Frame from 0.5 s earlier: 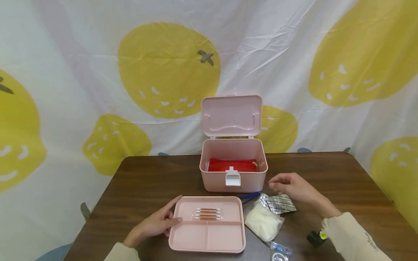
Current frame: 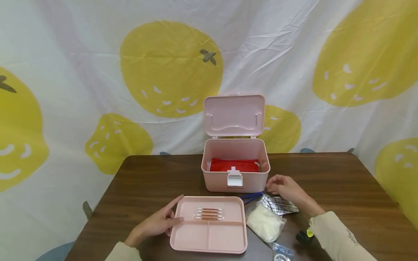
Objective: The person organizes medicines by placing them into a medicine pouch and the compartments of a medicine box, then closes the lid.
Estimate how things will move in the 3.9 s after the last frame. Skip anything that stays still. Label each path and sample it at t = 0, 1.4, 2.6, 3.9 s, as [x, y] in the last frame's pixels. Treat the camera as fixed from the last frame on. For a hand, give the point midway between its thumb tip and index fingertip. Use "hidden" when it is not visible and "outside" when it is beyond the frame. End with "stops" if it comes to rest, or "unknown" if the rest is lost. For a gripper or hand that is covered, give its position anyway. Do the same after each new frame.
blue plastic tweezers: [253, 196] [253, 202] [255, 195] [208, 209]
right hand: [266, 183] [259, 197] [264, 192] [219, 203]

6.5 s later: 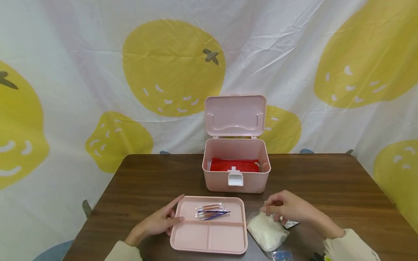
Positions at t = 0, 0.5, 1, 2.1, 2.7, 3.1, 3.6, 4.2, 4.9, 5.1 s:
tape roll in clear wrapper: [283, 257] [283, 257] [283, 257] [282, 252] [291, 246] [297, 242] [286, 220] [255, 204] [217, 204] [210, 203]
right hand: [262, 207] [285, 232] [288, 248] [288, 244] [287, 236] [293, 230] [280, 209] [253, 196] [218, 195] [213, 195]

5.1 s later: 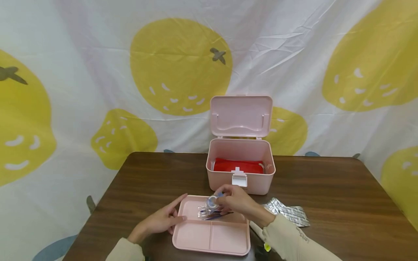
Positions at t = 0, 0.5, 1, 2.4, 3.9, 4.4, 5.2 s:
tape roll in clear wrapper: [213, 203] [205, 208] [202, 209] [197, 207] stops
white gauze packet with printed label: [257, 230] [257, 230] [257, 230] [257, 230] [257, 230] [257, 230] [275, 232]
right hand: [216, 195] [210, 200] [208, 202] [219, 206] [267, 203] [275, 210] [271, 215]

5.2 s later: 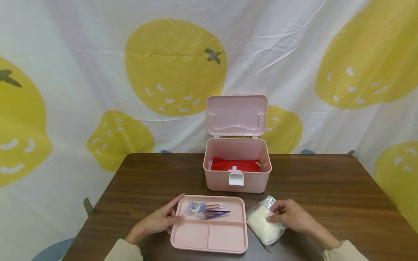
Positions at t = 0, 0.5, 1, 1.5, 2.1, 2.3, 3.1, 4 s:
white gauze packet with printed label: [266, 223] [267, 221] [267, 217] [258, 214] [237, 212] [229, 208] [221, 227] [225, 230]
right hand: [268, 213] [269, 208] [266, 204] [256, 201] [237, 199] [229, 199] [222, 233] [229, 225]

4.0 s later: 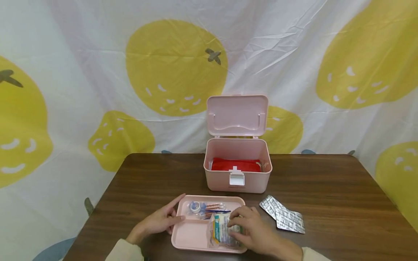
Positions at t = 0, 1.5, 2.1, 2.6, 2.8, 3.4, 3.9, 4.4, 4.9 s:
silver blister pack of capsules: [291, 221] [291, 221] [290, 220] [290, 222] [290, 219] [291, 202] [284, 204] [280, 209] [281, 209]
right hand: [230, 226] [287, 201] [287, 211] [287, 214] [289, 214] [289, 196] [281, 203] [278, 208] [283, 203]

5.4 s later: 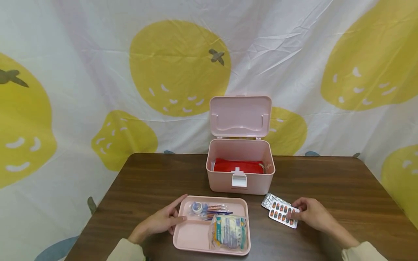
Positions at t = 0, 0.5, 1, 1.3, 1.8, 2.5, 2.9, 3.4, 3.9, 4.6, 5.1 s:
silver blister pack of capsules: [284, 215] [287, 210] [273, 207] [259, 207] [233, 209] [203, 214] [197, 224] [192, 236] stops
right hand: [287, 208] [287, 205] [273, 200] [261, 201] [237, 203] [209, 207] [203, 217] [199, 227] [197, 228] [195, 228] [210, 217]

